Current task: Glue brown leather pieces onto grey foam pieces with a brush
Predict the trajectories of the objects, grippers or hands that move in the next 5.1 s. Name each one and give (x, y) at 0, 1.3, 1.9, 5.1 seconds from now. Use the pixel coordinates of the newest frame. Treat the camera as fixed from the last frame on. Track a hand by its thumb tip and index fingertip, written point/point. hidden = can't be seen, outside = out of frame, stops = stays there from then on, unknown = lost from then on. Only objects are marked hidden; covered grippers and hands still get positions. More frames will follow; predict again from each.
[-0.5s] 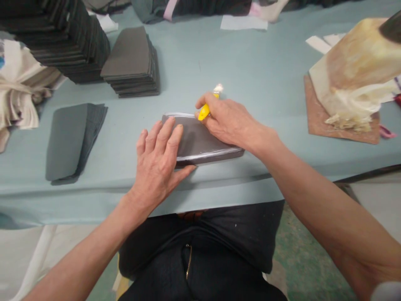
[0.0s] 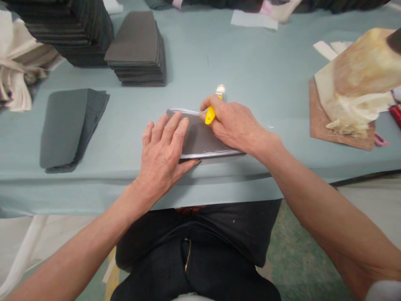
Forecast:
grey foam stack with glued edges: (200, 137) (203, 148) stops
left hand: (195, 157)/(187, 120) (197, 161)/(191, 125) (206, 162)/(193, 117) outside

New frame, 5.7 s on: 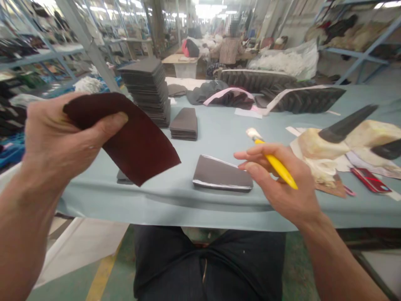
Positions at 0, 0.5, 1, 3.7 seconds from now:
yellow-handled glue brush: (271, 160) (247, 127) (252, 127) hidden
brown leather piece: (128, 138) (182, 136) (198, 135) (224, 170)
left hand: (127, 118)/(121, 112) (201, 109)/(190, 86) (142, 113)/(148, 102) (210, 172)/(199, 173)
right hand: (243, 167)/(248, 159) (184, 159)/(211, 141) (183, 129)/(214, 133) unknown

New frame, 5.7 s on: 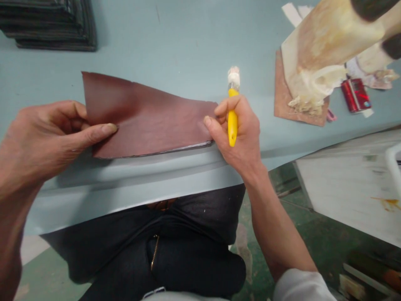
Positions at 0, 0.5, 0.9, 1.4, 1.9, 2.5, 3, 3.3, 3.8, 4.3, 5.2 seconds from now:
brown leather piece: (149, 121) (151, 120) (150, 120) (148, 120) (150, 121) (151, 121) (153, 121) (151, 122) (158, 127) (153, 125) (150, 122)
right hand: (207, 122)/(217, 117) (208, 124)/(216, 118) (207, 125)/(215, 121) (205, 126)/(213, 121) (204, 127)/(212, 122) (202, 133)/(212, 122) (200, 133)/(212, 124) (199, 134)/(213, 122) (196, 132)/(214, 124) (199, 133)/(215, 123) (203, 130)/(212, 119)

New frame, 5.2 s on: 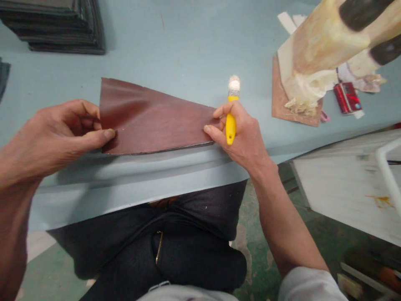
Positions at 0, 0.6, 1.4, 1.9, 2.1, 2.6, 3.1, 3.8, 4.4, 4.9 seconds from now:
yellow-handled glue brush: (232, 109) (232, 110) (231, 115) (232, 116) (232, 115) (229, 118) (267, 104) (199, 149) stops
brown leather piece: (157, 121) (164, 122) (174, 123) (175, 123) (175, 123) (170, 125) stops
left hand: (115, 134)/(108, 127) (126, 139)/(105, 129) (118, 142)/(108, 134) (120, 143)/(109, 135) (119, 142)/(107, 135) (112, 135)/(106, 128) (113, 148)/(119, 138) (173, 177)/(178, 144) (175, 171)/(166, 131) (157, 124)/(139, 89)
right hand: (207, 129)/(214, 118) (207, 133)/(215, 121) (208, 133)/(223, 123) (214, 136)/(223, 124) (212, 135)/(223, 125) (206, 132)/(220, 125) (228, 119)/(238, 118) (181, 164)/(178, 162) (180, 163)/(177, 161) (179, 160)/(178, 160)

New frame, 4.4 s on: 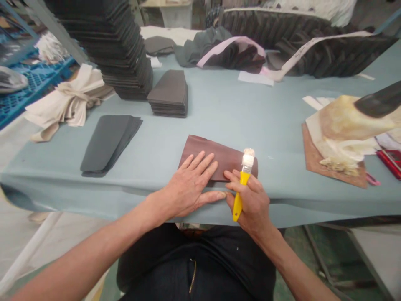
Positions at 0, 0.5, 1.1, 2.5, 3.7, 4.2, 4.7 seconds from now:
yellow-handled glue brush: (243, 183) (243, 182) (240, 181) (246, 149) hidden hidden (227, 150)
left hand: (223, 196)/(217, 164) (211, 158)/(203, 135) (215, 161)/(214, 142) (214, 163)/(211, 145) (202, 143)/(203, 133) (205, 146)/(203, 137) (190, 137)/(190, 129)
right hand: (227, 190)/(226, 188) (226, 188)/(227, 187) (226, 187)/(225, 186) (232, 154)/(234, 146) unknown

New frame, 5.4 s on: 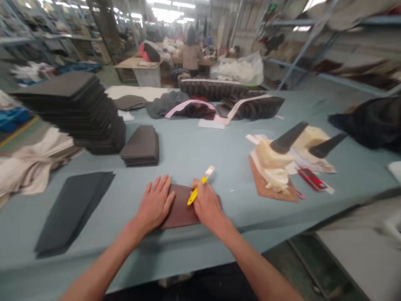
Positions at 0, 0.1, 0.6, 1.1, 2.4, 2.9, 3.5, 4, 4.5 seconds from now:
yellow-handled glue brush: (200, 186) (201, 186) (243, 197) (234, 200) (210, 185) (241, 202) (236, 204) (237, 199) (236, 193)
brown leather piece: (181, 206) (181, 206) (181, 206) (181, 206) (181, 206) (181, 206) (181, 206) (191, 203) (190, 202)
left hand: (170, 194)/(169, 181) (166, 194)/(165, 181) (163, 199)/(163, 183) (173, 213)/(177, 197) (203, 225)/(193, 194) (199, 227)/(200, 199) (198, 226)/(198, 197) (205, 227)/(198, 194) (203, 216)/(198, 194)
right hand: (195, 194)/(189, 188) (196, 194)/(192, 188) (229, 197)/(234, 196) (219, 205)/(225, 202) (199, 199)/(197, 190) (225, 206)/(232, 203) (222, 208)/(229, 206) (223, 202)/(231, 199) (220, 194)/(229, 193)

